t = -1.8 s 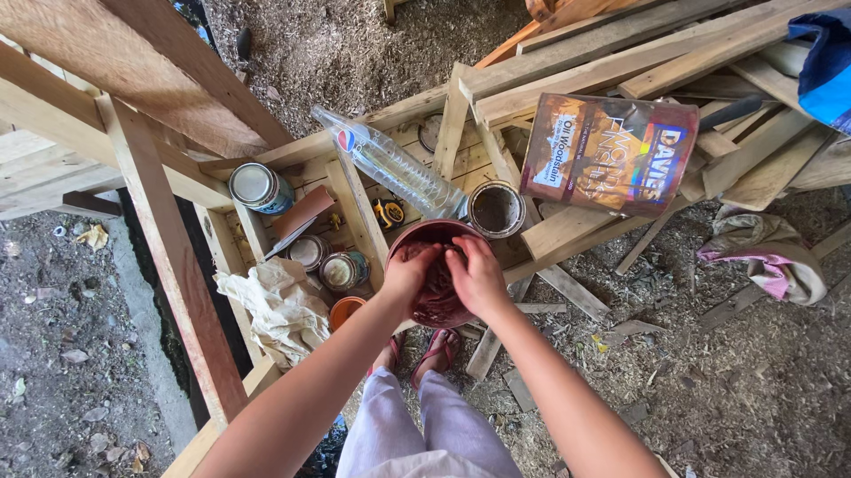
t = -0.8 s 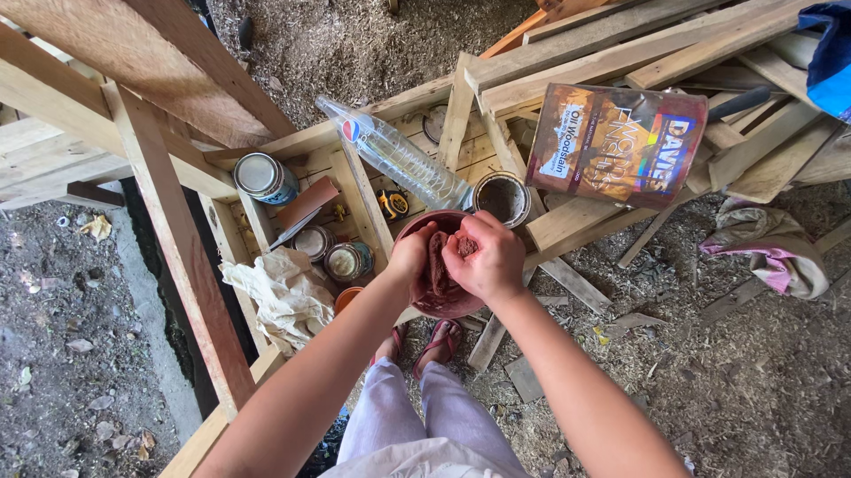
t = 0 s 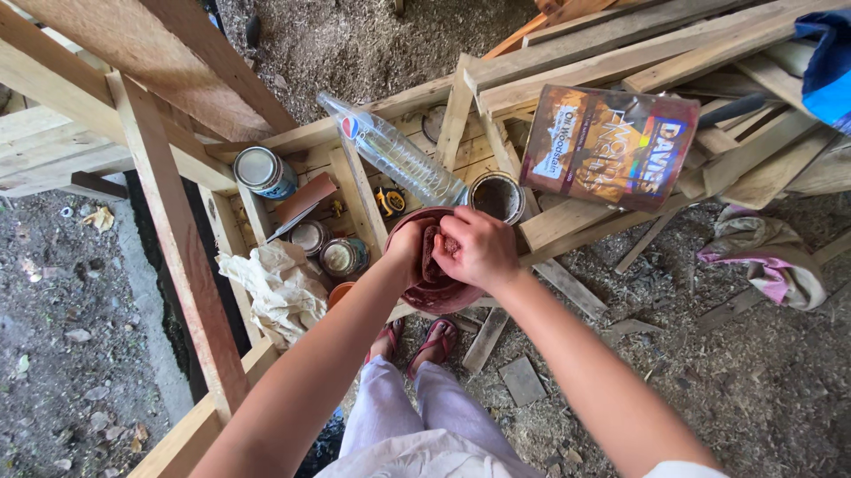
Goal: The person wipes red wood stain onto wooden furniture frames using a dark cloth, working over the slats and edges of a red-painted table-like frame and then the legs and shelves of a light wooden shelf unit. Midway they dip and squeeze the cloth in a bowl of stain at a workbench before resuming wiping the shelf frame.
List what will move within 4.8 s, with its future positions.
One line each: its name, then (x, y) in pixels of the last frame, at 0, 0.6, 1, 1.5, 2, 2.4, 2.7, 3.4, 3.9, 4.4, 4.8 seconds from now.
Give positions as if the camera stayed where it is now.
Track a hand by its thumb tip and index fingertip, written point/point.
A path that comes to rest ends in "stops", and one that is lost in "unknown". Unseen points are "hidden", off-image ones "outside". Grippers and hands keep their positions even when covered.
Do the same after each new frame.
dark red stained cloth: (435, 251) (451, 242) (445, 242) (431, 252) (447, 239) (452, 245) (463, 256) (506, 275) outside outside outside
left hand: (437, 211)/(458, 217) (433, 218)/(423, 229) (438, 233)/(415, 224) (435, 204)/(456, 212) (480, 226)/(479, 220) (472, 232)/(485, 225) (481, 238)/(500, 227) (515, 226)/(522, 233) outside outside outside
right hand: (436, 240)/(449, 234) (446, 244)/(461, 209) (457, 210)/(451, 217) (423, 251)/(436, 253) (415, 299)/(408, 289) (405, 297)/(399, 285) (410, 297)/(409, 285) (514, 280)/(537, 278) outside outside outside

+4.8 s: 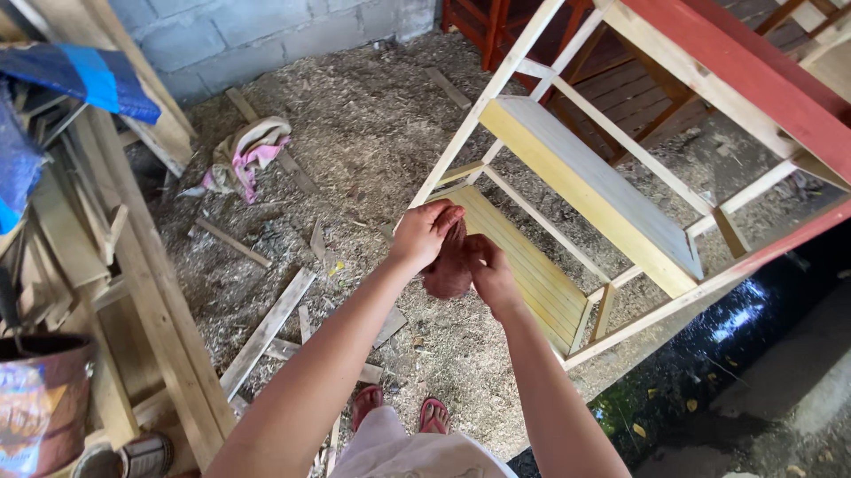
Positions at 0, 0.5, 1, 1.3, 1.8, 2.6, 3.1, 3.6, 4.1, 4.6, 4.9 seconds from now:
dark red stained cloth: (449, 262) (454, 255) (502, 263) (519, 276) (520, 283) (530, 281) (546, 281) (558, 281) (555, 275) (557, 280) (552, 284)
left hand: (468, 207)/(460, 207) (492, 229)/(484, 207) (474, 247)/(467, 248) (515, 229)/(515, 218) (556, 254)/(546, 221) (562, 271)/(558, 252) (525, 224)/(516, 235) (530, 203)/(517, 191) (510, 248)/(529, 208) (539, 220)/(509, 231) (565, 241)/(555, 233)
right hand: (460, 247)/(453, 235) (470, 236)/(465, 224) (564, 243)/(556, 245) (553, 258)/(576, 261) (520, 268)/(549, 251) (545, 289)/(547, 294) (650, 288)/(637, 289) (678, 297)/(687, 314) (616, 320)/(637, 297) (644, 294)/(648, 315) (592, 268)/(593, 281)

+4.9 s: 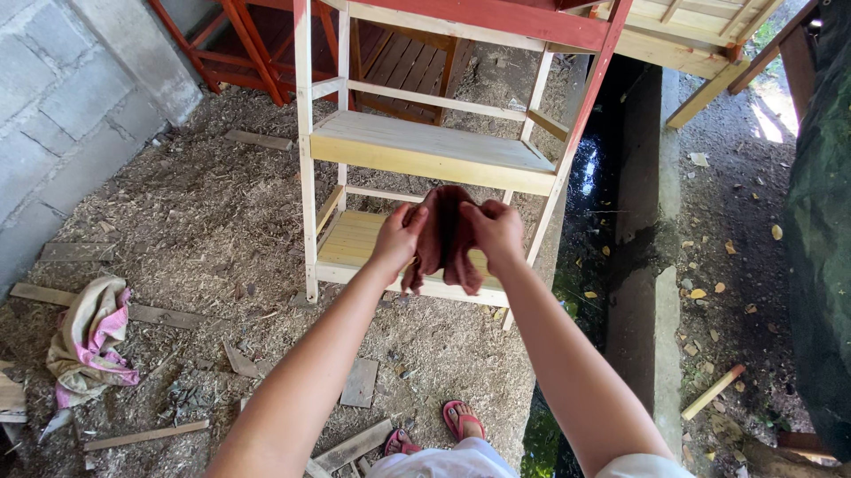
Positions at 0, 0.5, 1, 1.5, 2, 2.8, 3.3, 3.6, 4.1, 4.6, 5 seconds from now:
dark red stained cloth: (445, 239) (440, 237) (472, 239) (506, 245) (548, 199) (619, 106) (636, 27) (590, 135) (613, 82) (629, 52) (618, 93)
left hand: (430, 201)/(421, 201) (444, 223)/(427, 206) (463, 229)/(467, 214) (485, 238)/(469, 227) (537, 156)/(559, 161) (563, 147)/(555, 128) (550, 141)/(548, 136) (551, 156)/(546, 149) (540, 165)/(537, 155) stops
right hand: (463, 207)/(471, 216) (463, 199)/(440, 213) (509, 222)/(463, 222) (526, 254)/(504, 227) (587, 189)/(556, 184) (608, 99)/(643, 81) (619, 33)/(646, 1) (578, 142)/(594, 115) (600, 88)/(621, 62) (618, 56)/(638, 29) (607, 95)/(628, 65)

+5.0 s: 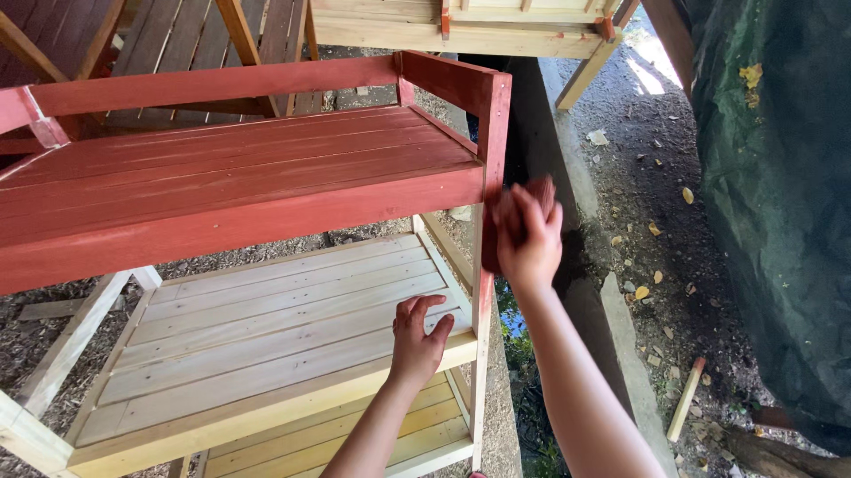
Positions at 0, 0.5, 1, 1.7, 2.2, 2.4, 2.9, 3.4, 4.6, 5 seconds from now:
dark red stained cloth: (516, 219) (516, 213) (522, 96) (490, 317) (490, 242) (488, 258) (483, 358) (487, 363) (480, 386) (484, 369)
left hand: (449, 320)/(440, 301) (452, 316)/(445, 297) (450, 293)/(442, 274) (446, 336)/(439, 322) (450, 373)/(441, 356) (442, 365)/(433, 350) (447, 379)/(442, 367) (432, 373)/(431, 363) (435, 392)/(432, 383) (434, 405)/(431, 396)
right hand: (502, 219)/(518, 182) (496, 224)/(510, 194) (499, 98)/(532, 63) (472, 317)/(481, 304) (472, 242)/(493, 220) (473, 258)/(487, 237) (473, 360)/(481, 347) (475, 359)/(486, 353) (469, 384)/(481, 373) (471, 366)/(486, 359)

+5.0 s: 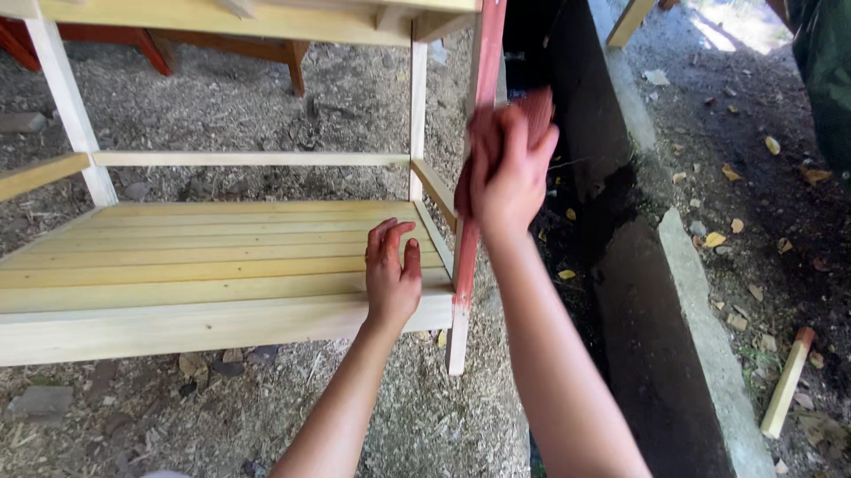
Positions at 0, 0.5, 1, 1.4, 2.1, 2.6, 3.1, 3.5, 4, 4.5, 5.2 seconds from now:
dark red stained cloth: (501, 143) (470, 377) (504, 152) (470, 384) (471, 346) (474, 331) (451, 419) (421, 398) (450, 357) stops
left hand: (411, 242)/(408, 227) (414, 240)/(412, 225) (416, 242)/(415, 226) (425, 254)/(424, 238) (424, 327)/(430, 312) (431, 345)/(439, 333) (422, 376)/(419, 378) (396, 355)/(437, 367) (435, 324)/(461, 331) (435, 322)/(432, 314) (432, 320)/(435, 317)
right hand: (479, 143)/(508, 109) (449, 370)/(466, 349) (478, 148)/(505, 120) (453, 377)/(463, 360) (468, 317)/(470, 309) (474, 305)/(474, 296) (454, 391)/(450, 382) (427, 382)/(427, 373) (490, 335)/(482, 326) (483, 343)/(476, 332) (489, 342)/(481, 333)

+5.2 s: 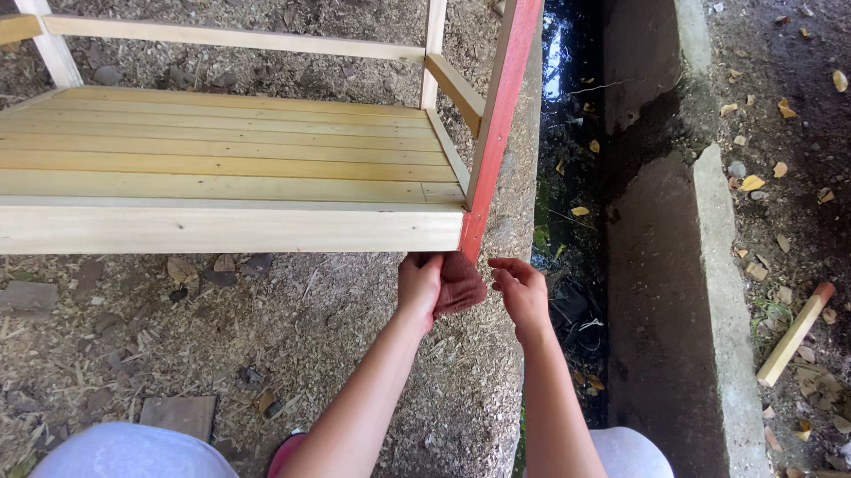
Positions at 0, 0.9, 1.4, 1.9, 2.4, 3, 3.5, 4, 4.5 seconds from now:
dark red stained cloth: (456, 283) (443, 297) (491, 325) (473, 252) (465, 271) (458, 293) (457, 272) (463, 264) (455, 333)
left hand: (439, 243)/(443, 241) (441, 279)/(438, 273) (477, 299)/(476, 299) (450, 239)/(446, 225) (448, 259)/(433, 237) (449, 286)/(445, 258) (436, 256)/(440, 238) (438, 228)/(439, 226) (439, 314)/(443, 301)
right hand: (498, 272)/(490, 262) (497, 285)/(490, 276) (480, 330)/(493, 300) (477, 261)/(468, 223) (469, 272)/(464, 246) (466, 296)/(456, 267) (471, 273)/(451, 249) (476, 260)/(463, 240) (470, 342)/(455, 319)

